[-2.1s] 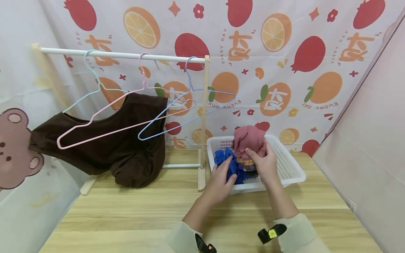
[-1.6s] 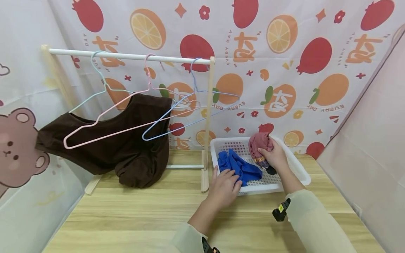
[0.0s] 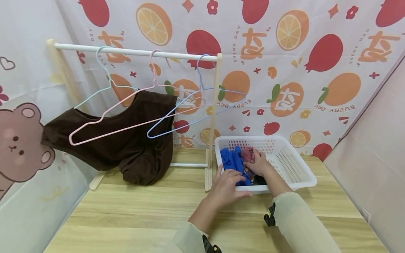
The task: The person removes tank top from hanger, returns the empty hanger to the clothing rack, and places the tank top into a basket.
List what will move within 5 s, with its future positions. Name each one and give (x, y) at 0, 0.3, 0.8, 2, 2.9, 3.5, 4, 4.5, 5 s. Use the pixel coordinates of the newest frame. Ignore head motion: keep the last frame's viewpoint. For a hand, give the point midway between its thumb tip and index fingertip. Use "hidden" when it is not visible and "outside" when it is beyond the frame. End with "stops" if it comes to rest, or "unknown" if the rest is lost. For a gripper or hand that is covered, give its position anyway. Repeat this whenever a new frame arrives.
pink and gray garment: (252, 162) (254, 162) (255, 163) (256, 164) (256, 163) (269, 165) stops
left hand: (239, 188) (238, 189) (237, 188) (237, 188) (235, 185) (228, 184) (217, 184) (167, 178) (94, 140)
right hand: (238, 156) (241, 152) (245, 159) (244, 153) (245, 150) (210, 129) (203, 120) (201, 123) (201, 123)

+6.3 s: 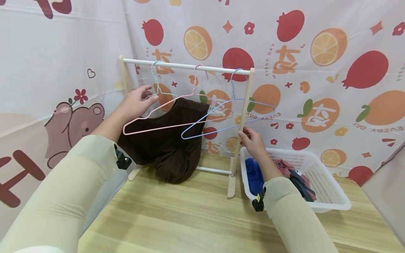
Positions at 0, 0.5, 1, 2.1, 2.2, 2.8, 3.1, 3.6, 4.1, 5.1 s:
brown tank top: (166, 142) (166, 142) (170, 138) (167, 149) (166, 151) (176, 162) (173, 165) (165, 166) (161, 165) (190, 168)
mint green hanger: (159, 94) (161, 95) (161, 95) (160, 116) (161, 120) (174, 149) (181, 155) (183, 157) (183, 161) (194, 147)
left hand: (143, 90) (148, 93) (151, 94) (148, 115) (148, 119) (161, 151) (168, 156) (173, 160) (173, 165) (185, 150)
right hand: (229, 130) (229, 129) (229, 129) (229, 128) (229, 128) (231, 129) (235, 135) (235, 142) (234, 145) (211, 154)

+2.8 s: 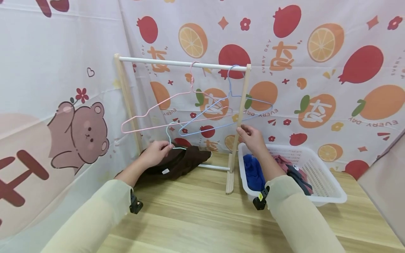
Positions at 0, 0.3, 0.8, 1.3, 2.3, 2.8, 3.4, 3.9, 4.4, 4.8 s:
brown tank top: (173, 162) (171, 165) (163, 165) (159, 164) (187, 166) (192, 168) (196, 167) (204, 165) (208, 166) (209, 166)
mint green hanger: (172, 148) (179, 153) (181, 156) (181, 159) (191, 147) (205, 147) (199, 144) (195, 142) (194, 141) (195, 138)
left hand: (158, 150) (166, 155) (171, 159) (171, 163) (182, 149) (194, 147) (190, 146) (184, 144) (180, 143) (179, 141)
right hand: (228, 127) (232, 133) (233, 140) (231, 142) (208, 153) (208, 152) (224, 153) (238, 146) (245, 144) (251, 143)

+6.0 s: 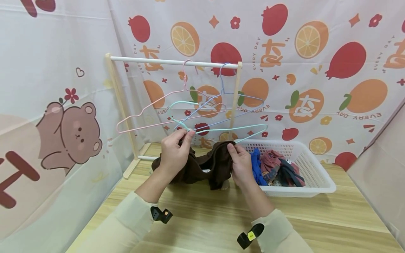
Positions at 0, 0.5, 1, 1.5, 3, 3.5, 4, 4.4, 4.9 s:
brown tank top: (200, 168) (199, 171) (199, 173) (197, 176) (192, 181) stops
mint green hanger: (195, 132) (197, 129) (195, 124) (194, 115) (167, 83) (106, 57) (104, 83) (135, 85) (150, 89)
left hand: (182, 136) (182, 135) (180, 130) (179, 124) (145, 86) (82, 51) (81, 74) (121, 82) (137, 86)
right hand: (216, 146) (203, 155) (205, 148) (189, 160) (188, 168) (191, 167) (191, 168) (192, 172) (194, 172)

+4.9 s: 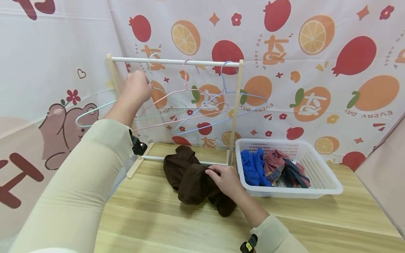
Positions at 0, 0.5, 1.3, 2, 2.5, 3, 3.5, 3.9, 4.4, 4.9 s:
brown tank top: (196, 181) (196, 181) (215, 178) (211, 181) (212, 170) (223, 163) (238, 159) (253, 155) (249, 154) (255, 157)
mint green hanger: (151, 89) (154, 91) (160, 92) stops
left hand: (138, 86) (139, 92) (205, 154) (203, 184) (202, 161) (218, 153) (225, 149) (226, 147) (232, 144) (244, 149)
right hand: (195, 172) (195, 170) (223, 153) (213, 173) (207, 162) (215, 154) (229, 150) (242, 149) (238, 145) (246, 153)

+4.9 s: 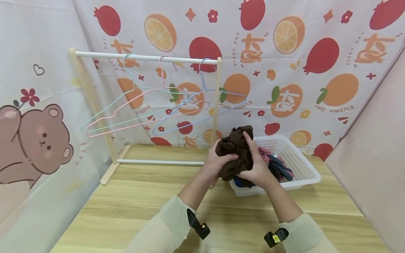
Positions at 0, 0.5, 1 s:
brown tank top: (235, 155) (256, 160) (285, 152)
left hand: (225, 148) (241, 151) (249, 191)
right hand: (227, 151) (245, 154) (276, 142)

